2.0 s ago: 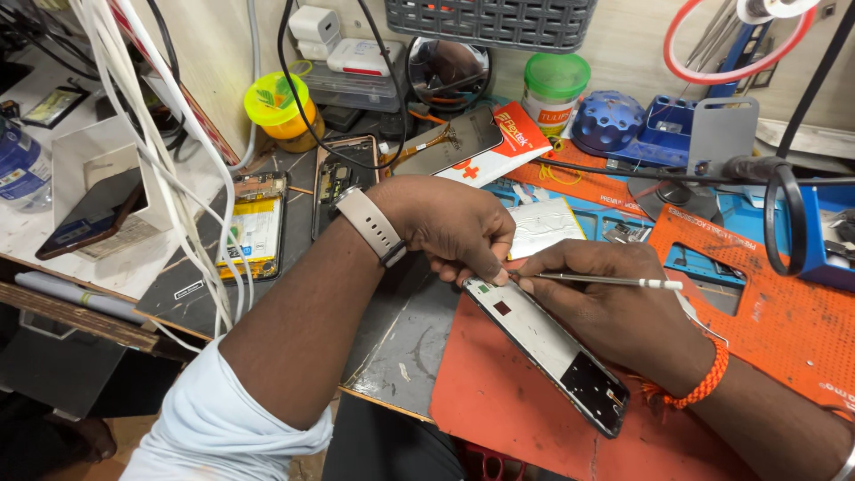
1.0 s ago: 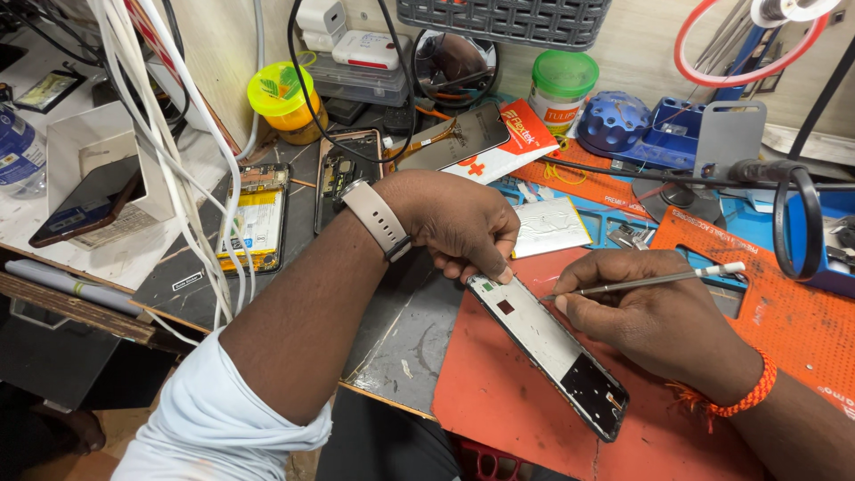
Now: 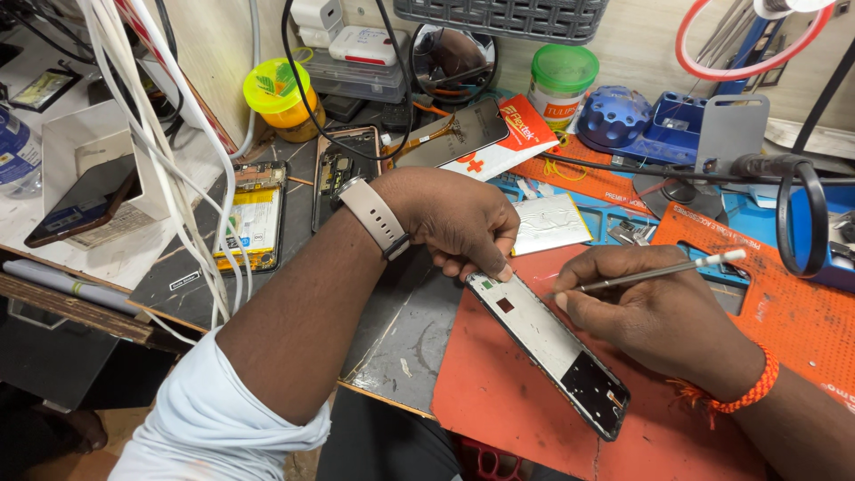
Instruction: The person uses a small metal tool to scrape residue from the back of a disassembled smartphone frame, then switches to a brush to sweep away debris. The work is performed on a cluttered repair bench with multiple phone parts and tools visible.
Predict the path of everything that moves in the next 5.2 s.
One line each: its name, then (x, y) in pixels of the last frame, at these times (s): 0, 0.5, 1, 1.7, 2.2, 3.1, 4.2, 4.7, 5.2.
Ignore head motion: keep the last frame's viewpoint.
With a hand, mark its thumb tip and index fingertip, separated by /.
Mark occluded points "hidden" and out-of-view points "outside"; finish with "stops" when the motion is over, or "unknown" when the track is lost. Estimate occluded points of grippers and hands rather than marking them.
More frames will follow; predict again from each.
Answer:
thin metal scraping tool: (647, 275) (652, 277) (652, 276) (663, 285) (646, 293) (611, 333) (626, 320) (654, 302) (644, 295)
left hand: (505, 282)/(485, 266) (504, 281)/(486, 266) (505, 280)/(485, 265) (503, 279)/(485, 266) (520, 274)/(508, 255) (529, 272)/(520, 255) (540, 284)/(514, 284) (528, 283)/(500, 283) (516, 292)/(499, 282)
right hand: (556, 299)/(556, 296) (559, 304)/(560, 300) (567, 310)/(563, 303) (564, 299)/(561, 289) (577, 261)/(566, 257) (566, 302)/(563, 291) (573, 277)/(569, 267) (595, 268)/(584, 261) (572, 284)/(574, 279)

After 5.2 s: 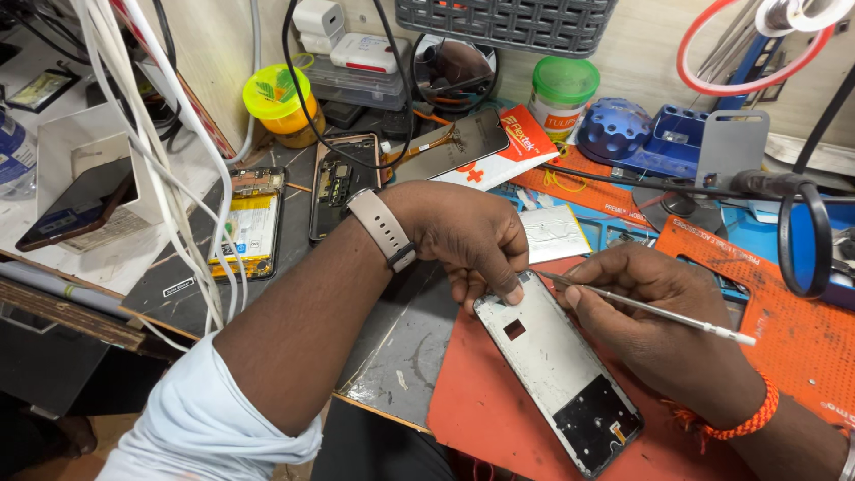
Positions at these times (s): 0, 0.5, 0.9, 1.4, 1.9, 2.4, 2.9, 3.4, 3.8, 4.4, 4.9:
smartphone frame with silver plate: (556, 370) (552, 370) (551, 371) (547, 375) (547, 377) (545, 376) (545, 378) (552, 372) (553, 377) (547, 361) (518, 320)
thin metal scraping tool: (644, 307) (636, 317) (633, 312) (649, 313) (642, 318) (626, 310) (630, 305) (638, 301) (629, 308) (673, 302) (708, 336)
left hand: (516, 303)/(499, 292) (510, 304)/(496, 295) (507, 306)/(494, 293) (508, 305)/(502, 296) (507, 307)/(502, 296) (505, 307)/(501, 298) (505, 307)/(504, 297) (510, 304)/(502, 294) (521, 299)/(512, 297) (514, 280)/(510, 276) (497, 249)/(475, 250)
right hand: (572, 296)/(573, 290) (566, 305)/(564, 293) (564, 305)/(563, 296) (576, 306)/(570, 296) (567, 305)/(567, 298) (556, 307)/(550, 296) (561, 309)/(554, 294) (560, 296)/(563, 287) (556, 276)/(560, 256) (607, 262)/(587, 248) (613, 333)/(623, 322)

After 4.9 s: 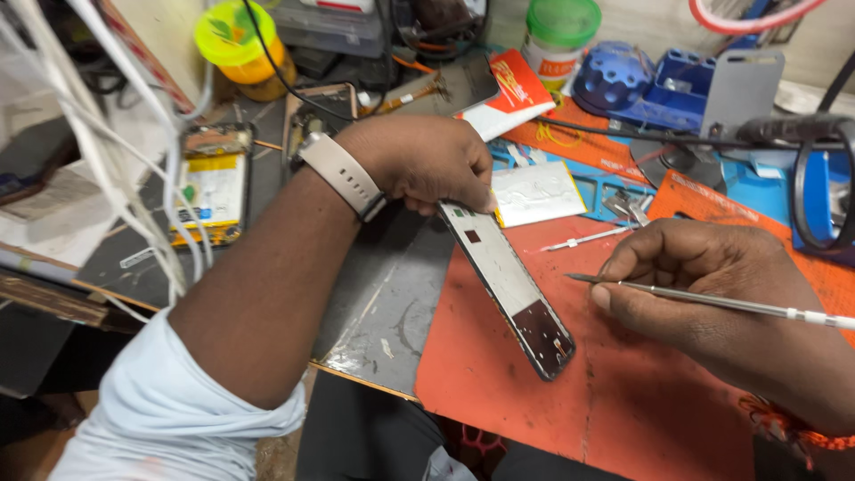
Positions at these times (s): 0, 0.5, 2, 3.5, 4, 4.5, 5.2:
smartphone frame with silver plate: (506, 285) (473, 270) (515, 271) (540, 248) (534, 250) (547, 246) (606, 418)
thin metal scraping tool: (708, 299) (711, 374) (711, 380) (646, 386) (751, 316) (655, 373) (728, 404)
left hand: (484, 209)/(460, 210) (484, 214)/(457, 213) (489, 217)/(460, 209) (547, 180)/(513, 175) (540, 185)/(508, 185) (550, 177)/(515, 175) (627, 202)/(583, 196)
right hand: (607, 298)/(617, 285) (624, 371)/(627, 360) (603, 365)/(611, 359) (608, 343)/(605, 329) (679, 313)/(663, 300) (615, 337)/(621, 313) (699, 361)/(704, 348)

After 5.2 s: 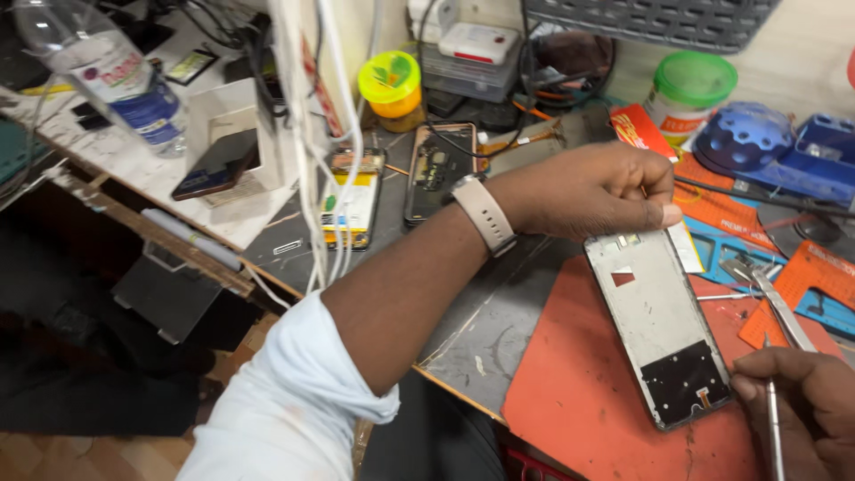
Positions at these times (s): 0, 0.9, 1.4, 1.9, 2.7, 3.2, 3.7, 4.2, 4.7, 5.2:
smartphone frame with silver plate: (657, 325) outside outside outside (574, 442) (571, 440) (582, 426) (591, 413) (601, 401) (631, 455)
thin metal scraping tool: (772, 414) (769, 471) outside stops
orange and blue toothbrush: (540, 114) hidden hidden (412, 182) (723, 415) (698, 402) (700, 389) (702, 378) (704, 368) (605, 435)
left hand: (680, 225)/(640, 219) (547, 224)/(534, 230) (487, 104)/(510, 44) (403, 173)/(387, 167) (512, 431)/(504, 300) (515, 430)/(489, 333) (621, 459)/(610, 358) (681, 439)/(676, 365) (532, 387)/(510, 334) (549, 428)/(527, 363)
right hand: (749, 384)/(754, 372) (752, 372)/(739, 330) (679, 370)/(688, 331) (707, 370)/(741, 343) (736, 456)/(737, 383) (683, 437)/(684, 356) (556, 356)/(558, 330) (588, 377)/(587, 335) (719, 431)/(740, 387) outside/(647, 396)

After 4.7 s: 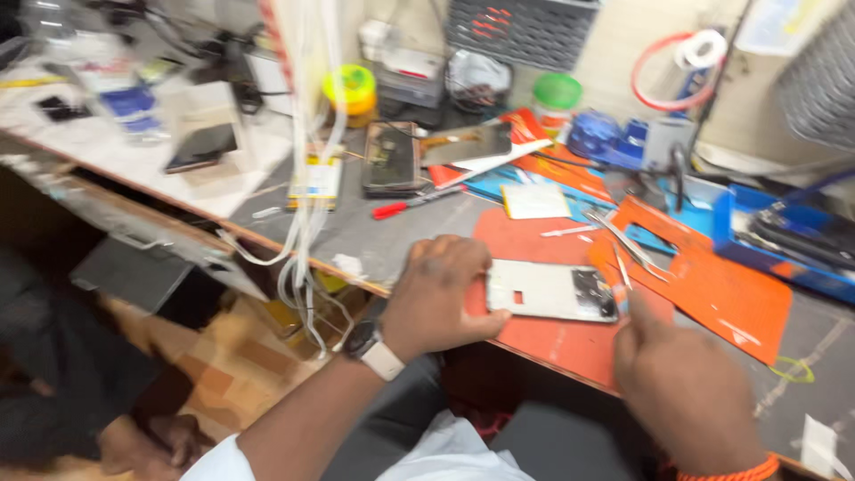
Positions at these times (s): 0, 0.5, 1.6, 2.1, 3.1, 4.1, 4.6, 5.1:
smartphone frame with silver plate: (550, 291) (571, 303) (553, 311) (552, 305) stops
orange and blue toothbrush: (616, 287) (551, 309) (629, 329) (659, 308) (634, 292) (623, 317) (626, 308) (625, 258)
left hand: (499, 314)/(483, 273) (515, 332)/(498, 281) (491, 345)/(495, 276) (493, 346)/(490, 276) stops
right hand: (630, 342)/(642, 311) (583, 362)/(580, 303) (643, 360)/(649, 313) (664, 352)/(671, 313) (649, 327)/(650, 298) (637, 349)/(643, 314) (631, 335)/(634, 310) (604, 300)/(627, 300)

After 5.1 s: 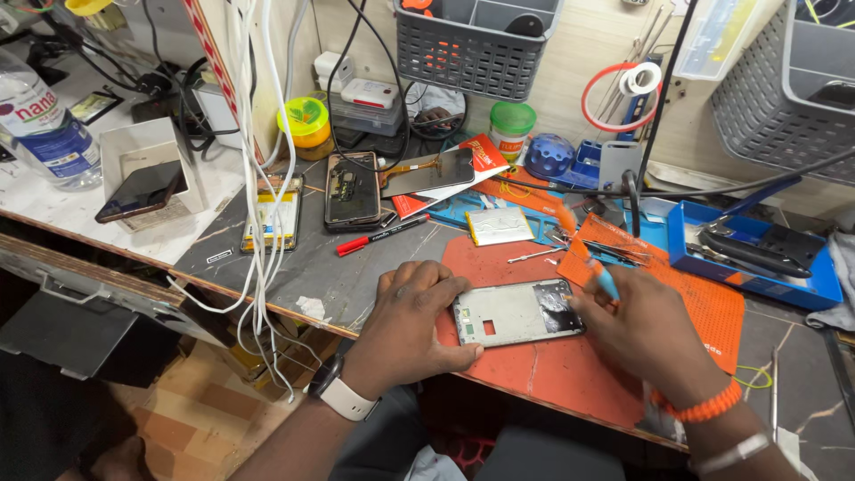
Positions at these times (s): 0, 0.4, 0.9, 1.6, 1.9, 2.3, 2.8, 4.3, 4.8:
orange and blue toothbrush: (594, 265) (551, 268) (571, 279) (540, 280) (531, 285) (568, 281) (633, 320) (579, 297) (525, 318)
right hand: (578, 306)/(599, 304) (573, 286)/(578, 277) (582, 299)/(589, 290) (570, 292)/(577, 282) (572, 296)/(582, 279) (581, 305)/(601, 308) (649, 363)/(642, 315) (584, 336)/(571, 287) (545, 348)/(530, 293)

